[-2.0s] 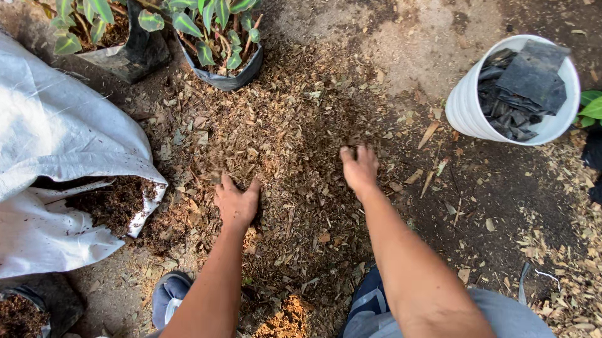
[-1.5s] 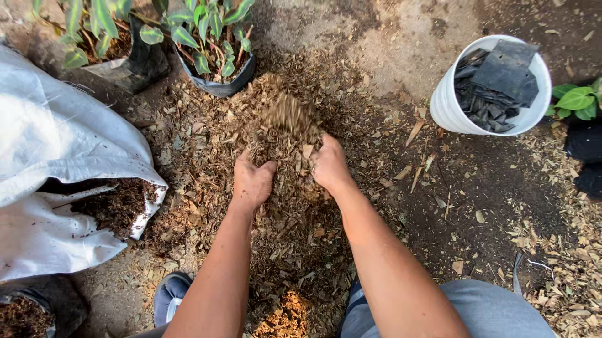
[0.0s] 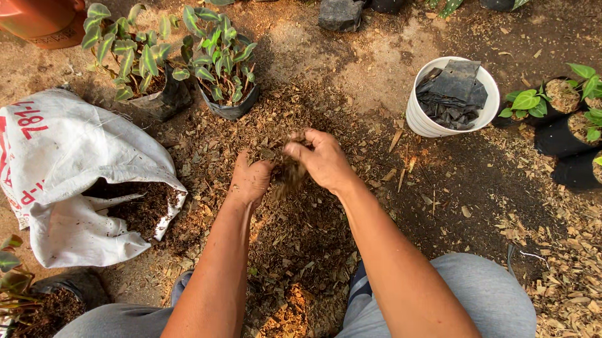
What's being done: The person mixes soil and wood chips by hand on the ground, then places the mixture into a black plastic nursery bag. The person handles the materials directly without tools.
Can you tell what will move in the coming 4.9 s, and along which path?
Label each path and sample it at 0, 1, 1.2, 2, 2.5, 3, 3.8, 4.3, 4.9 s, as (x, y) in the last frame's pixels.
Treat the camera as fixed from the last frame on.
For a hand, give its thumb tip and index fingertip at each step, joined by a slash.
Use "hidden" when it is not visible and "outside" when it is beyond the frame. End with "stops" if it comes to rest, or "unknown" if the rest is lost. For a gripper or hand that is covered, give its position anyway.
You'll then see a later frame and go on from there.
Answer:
soil and wood chip mixture: (284, 164) (280, 165) (282, 167) (283, 172) (291, 180) (291, 190) (284, 192) (287, 187) (293, 198)
left hand: (270, 168)/(249, 150) (280, 157)/(263, 149) (273, 157)/(262, 151) (280, 158)/(272, 157) (279, 198)/(279, 173) (268, 196)/(242, 197) (275, 198)/(254, 193) (273, 200)/(251, 194) (274, 215)/(245, 204)
right hand: (292, 149)/(291, 148) (292, 150)/(292, 143) (296, 148)/(290, 142) (322, 138)/(316, 149) (299, 180)/(307, 168) (336, 172)/(345, 176) (304, 206)/(306, 202) (389, 183)/(387, 182) (325, 211)/(334, 192)

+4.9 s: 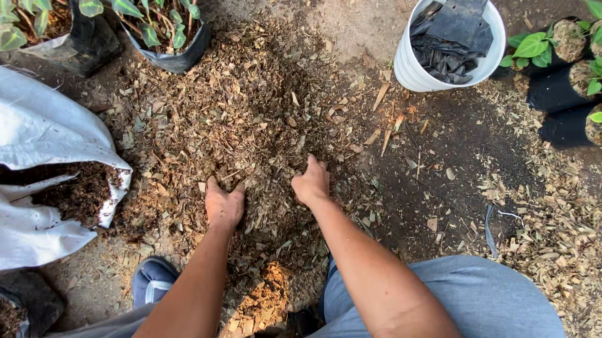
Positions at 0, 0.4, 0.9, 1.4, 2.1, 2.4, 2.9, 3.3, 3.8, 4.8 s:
soil and wood chip mixture: (263, 164) (271, 156) (266, 153) (269, 137) (250, 134) (234, 135) (227, 136) (236, 145) (259, 149) (258, 136)
left hand: (243, 184)/(208, 174) (219, 151)/(197, 154) (242, 143)/(235, 158) (252, 147)/(233, 139) (233, 108)/(221, 112) (220, 123)/(223, 132) (231, 131)/(236, 129) (228, 123)/(230, 126) (234, 145)/(237, 145) (252, 155)/(222, 163)
right hand: (300, 177)/(311, 155) (327, 123)/(329, 124) (296, 138)/(299, 135) (293, 101)/(282, 106) (261, 118)/(254, 78) (239, 125)/(223, 93) (235, 120)/(233, 110) (226, 127)/(212, 89) (282, 134)/(283, 129) (273, 154)/(296, 146)

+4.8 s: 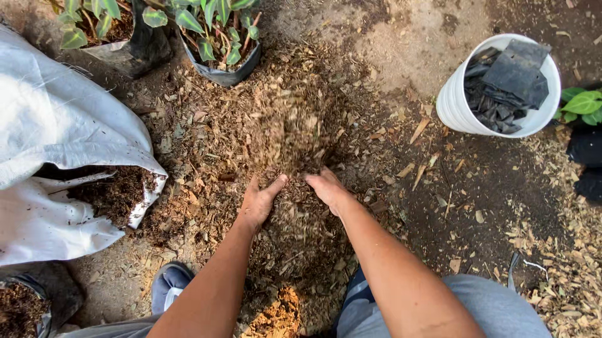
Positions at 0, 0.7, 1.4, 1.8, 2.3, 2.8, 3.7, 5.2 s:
soil and wood chip mixture: (292, 155) (301, 169) (304, 159) (298, 163) (304, 165) (304, 163) (286, 159) (291, 150)
left hand: (287, 176)/(252, 176) (290, 155)/(281, 161) (300, 141)/(308, 160) (309, 167)/(322, 173) (288, 174)/(301, 174) (289, 161)/(281, 164) (277, 132)/(288, 139) (296, 179)/(254, 175)
right hand: (304, 175)/(325, 167) (330, 146)/(352, 145) (316, 151)/(322, 146) (324, 128)/(314, 162) (324, 150)/(331, 157) (317, 145)/(315, 159) (301, 150)/(300, 133) (305, 186)/(312, 163)

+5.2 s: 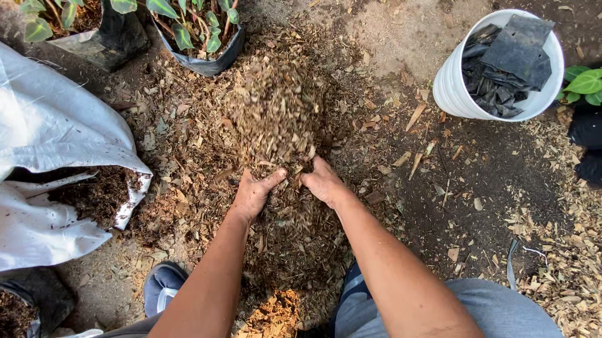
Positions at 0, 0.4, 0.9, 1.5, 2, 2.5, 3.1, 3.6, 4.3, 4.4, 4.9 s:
soil and wood chip mixture: (282, 141) (290, 144) (286, 153) (281, 152) (284, 162) (276, 155) (283, 143) (283, 173) (288, 152) (292, 151) (292, 163)
left hand: (287, 171)/(245, 168) (274, 150)/(249, 143) (277, 149)/(244, 127) (273, 161)/(271, 149) (266, 171)/(235, 167) (237, 154)/(218, 148) (274, 168)/(249, 150) (248, 188)/(220, 191) (271, 162)/(248, 151) (275, 151)/(259, 142) (252, 152)/(229, 135)
right hand: (298, 178)/(304, 154) (306, 154)/(322, 139) (309, 149)/(306, 131) (301, 149)/(291, 137) (312, 159)/(332, 145) (343, 133)/(348, 126) (305, 166)/(311, 146) (340, 171)/(350, 176) (320, 158)/(334, 132) (325, 143)/(344, 121) (346, 125)/(338, 121)

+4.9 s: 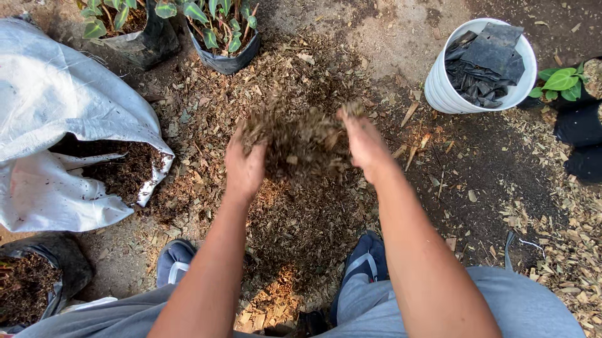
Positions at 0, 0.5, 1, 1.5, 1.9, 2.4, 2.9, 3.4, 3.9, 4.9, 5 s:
soil and wood chip mixture: (299, 148) (287, 172) (297, 149) (292, 165) (299, 154) (301, 133) (298, 143) (294, 164) (303, 171) (305, 98) (310, 102)
left hand: (264, 136)/(244, 125) (300, 197)/(278, 196) (244, 132)/(233, 135) (287, 166)/(258, 176) (293, 163)/(274, 168) (253, 113)/(250, 88) (226, 109)/(236, 118) (255, 153)/(252, 172) (293, 162)/(267, 164) (289, 88)/(275, 77) (297, 79)/(277, 84)
right hand: (346, 110)/(340, 113) (304, 184)/(329, 185) (356, 119)/(355, 121) (319, 168)/(323, 168) (325, 181)/(319, 160) (350, 122)/(341, 94) (371, 90)/(358, 97) (337, 154)/(338, 158) (319, 168)/(316, 172) (345, 103)/(376, 46) (327, 107)/(355, 60)

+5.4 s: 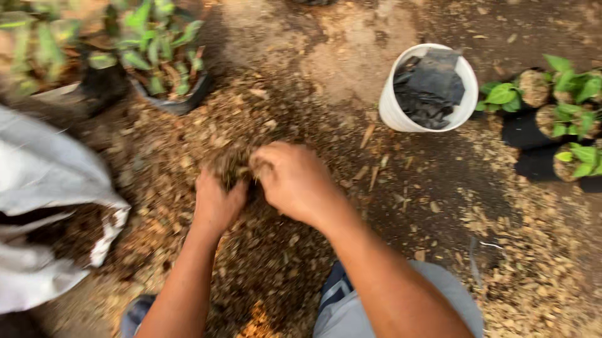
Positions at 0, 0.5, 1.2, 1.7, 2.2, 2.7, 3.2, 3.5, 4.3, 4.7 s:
soil and wood chip mixture: (245, 169) (226, 180) (233, 241) stops
black plastic nursery bag: (435, 70) (435, 70) (435, 70) (447, 72) (421, 93) (293, 144) (200, 190) (203, 176) (215, 173) (221, 172)
left hand: (244, 176)/(239, 153) (240, 227)/(220, 204) (269, 258)/(235, 245) (267, 255)/(238, 257) (271, 248)/(236, 232) (230, 190)/(214, 172) (176, 188)/(187, 176) (174, 184)/(178, 160) (165, 157)/(177, 146) (160, 152)/(169, 144)
right hand: (262, 178)/(264, 167) (254, 183)/(244, 140) (388, 91)/(394, 76) (448, 99)/(449, 93) (453, 96)/(453, 92) (300, 153)/(303, 147) (208, 207)/(209, 204) (238, 163)/(238, 152) (224, 179)/(227, 147) (225, 165)/(233, 153)

